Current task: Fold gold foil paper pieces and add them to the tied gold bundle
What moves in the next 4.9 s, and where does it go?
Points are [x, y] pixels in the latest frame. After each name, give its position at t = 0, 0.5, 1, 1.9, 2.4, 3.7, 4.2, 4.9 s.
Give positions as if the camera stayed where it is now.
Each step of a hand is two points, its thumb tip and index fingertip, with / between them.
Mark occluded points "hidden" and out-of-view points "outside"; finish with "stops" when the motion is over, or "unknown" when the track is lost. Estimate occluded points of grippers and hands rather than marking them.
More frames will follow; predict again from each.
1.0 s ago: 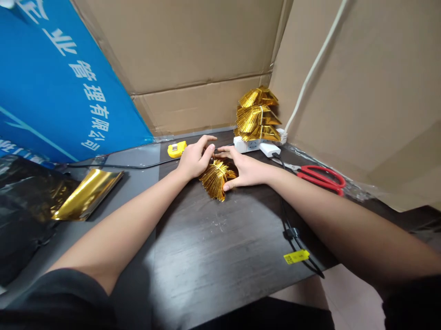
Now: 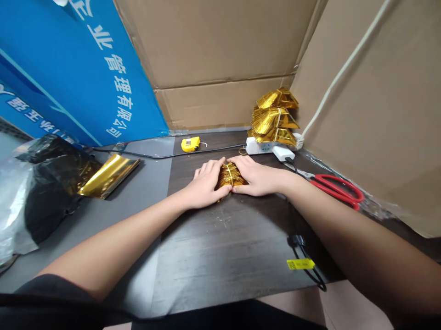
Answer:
tied bundle of folded gold foil: [230, 175] [230, 176] [234, 178] [252, 177] [243, 178] stops
gold foil sheet with white back: [109, 175] [109, 175] [109, 175] [111, 169] [122, 170] [171, 208] [155, 185] [162, 197]
left hand: [229, 185]/[224, 158] [231, 186]/[223, 158] [192, 159]/[190, 156] [107, 172]/[109, 172] [101, 171]/[108, 171] [150, 213]/[162, 210] [143, 202]/[157, 203] [155, 212]/[151, 212]
right hand: [230, 189]/[224, 163] [231, 190]/[223, 159] [232, 189]/[227, 165] [255, 186]/[250, 173] [229, 188]/[220, 156] [165, 192]/[185, 171] [144, 220]/[161, 195] [150, 196]/[173, 190]

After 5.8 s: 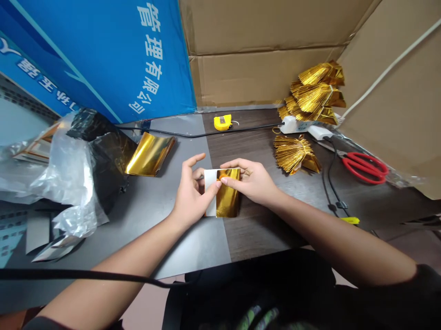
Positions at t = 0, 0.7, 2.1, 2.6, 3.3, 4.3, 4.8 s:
gold foil sheet with white back: [223, 192] [221, 194] [223, 197] [223, 196] [211, 183] [209, 182] [207, 192]
left hand: [225, 182]/[204, 156] [224, 179]/[215, 178] [220, 176]/[215, 179] [221, 177]/[214, 179] [208, 166]/[200, 169] [206, 164]/[199, 168] [208, 174]/[207, 175]
right hand: [220, 180]/[220, 169] [217, 182]/[225, 180] [223, 172]/[229, 183] [222, 173]/[230, 182] [214, 190]/[226, 191] [211, 201]/[208, 199] [225, 198]/[212, 190]

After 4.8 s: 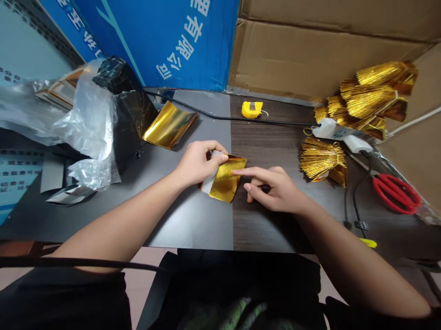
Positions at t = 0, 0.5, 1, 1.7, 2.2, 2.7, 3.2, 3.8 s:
gold foil sheet with white back: [224, 177] [219, 188] [219, 182] [214, 183] [215, 186] [222, 194] stops
left hand: [228, 158]/[226, 159] [228, 166]/[232, 160] [222, 209]/[227, 198] [225, 229]/[224, 204] [215, 232]/[215, 210] [212, 232]/[209, 217] [209, 205]/[207, 204] [211, 205]/[210, 201]
right hand: [242, 186]/[230, 175] [227, 194]/[224, 187] [228, 194]/[223, 184] [231, 194]/[220, 179] [229, 203]/[221, 182] [234, 226]/[222, 202] [231, 214]/[221, 204] [227, 208]/[229, 192]

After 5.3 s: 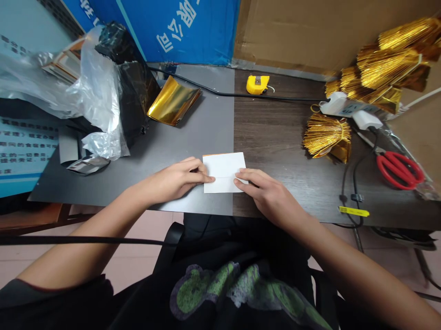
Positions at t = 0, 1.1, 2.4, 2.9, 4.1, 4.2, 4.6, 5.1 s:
gold foil sheet with white back: [224, 172] [228, 201] [235, 119] [234, 124] [234, 133] [233, 133] [237, 131] [237, 129]
left hand: [201, 178]/[216, 182] [211, 214]/[221, 203] [219, 128]/[226, 127] [231, 147]/[235, 132] [216, 130]/[218, 130] stops
right hand: [251, 186]/[232, 184] [249, 218]/[237, 211] [248, 110]/[238, 130] [233, 132]/[234, 135] [245, 138]/[241, 139] [246, 139]/[242, 139] [249, 135]/[248, 134] [254, 131]/[249, 132]

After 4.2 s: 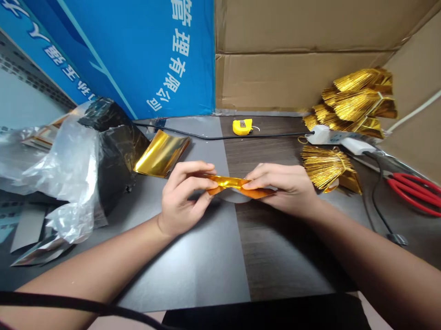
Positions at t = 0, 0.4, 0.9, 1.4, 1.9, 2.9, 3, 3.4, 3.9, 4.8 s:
gold foil sheet with white back: [233, 186] [237, 184] [236, 181] [235, 178] [235, 178] [234, 190] [233, 190] [230, 197] stops
left hand: [214, 185]/[215, 188] [215, 183]/[216, 187] [213, 181]/[218, 182] [214, 180]/[213, 183] [215, 179]/[206, 183] [237, 195]/[227, 201] [238, 198]/[229, 202] [235, 199]/[226, 206] [236, 202]/[224, 209] [237, 202]/[222, 211]
right hand: [248, 189]/[244, 192] [251, 186]/[251, 187] [255, 180]/[250, 184] [255, 178]/[253, 181] [249, 179]/[260, 183] [241, 188]/[246, 182] [241, 189]/[245, 184] [236, 197]/[241, 198] [237, 196]/[239, 202] [237, 196]/[237, 203]

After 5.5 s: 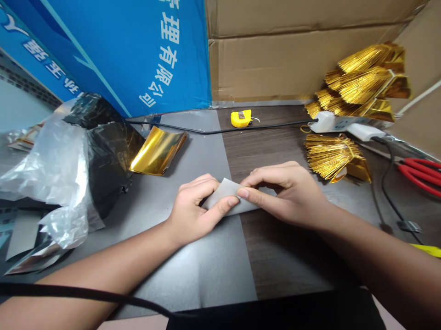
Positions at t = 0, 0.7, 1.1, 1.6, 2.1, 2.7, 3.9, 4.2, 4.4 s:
gold foil sheet with white back: [229, 195] [230, 203] [246, 201] [244, 203] [244, 205] [235, 205] stops
left hand: [238, 197]/[217, 211] [240, 196]/[223, 207] [246, 197]/[236, 198] [227, 192]/[233, 173] [229, 195]/[242, 198] [231, 197]/[236, 203] [228, 219]/[227, 238] [220, 206]/[231, 217] [224, 210]/[231, 210]
right hand: [237, 191]/[239, 200] [237, 190]/[239, 197] [238, 174]/[249, 182] [239, 176]/[243, 180] [238, 176]/[239, 177] [240, 196]/[230, 180] [239, 218]/[230, 179] [239, 219]/[226, 185] [236, 219]/[226, 184]

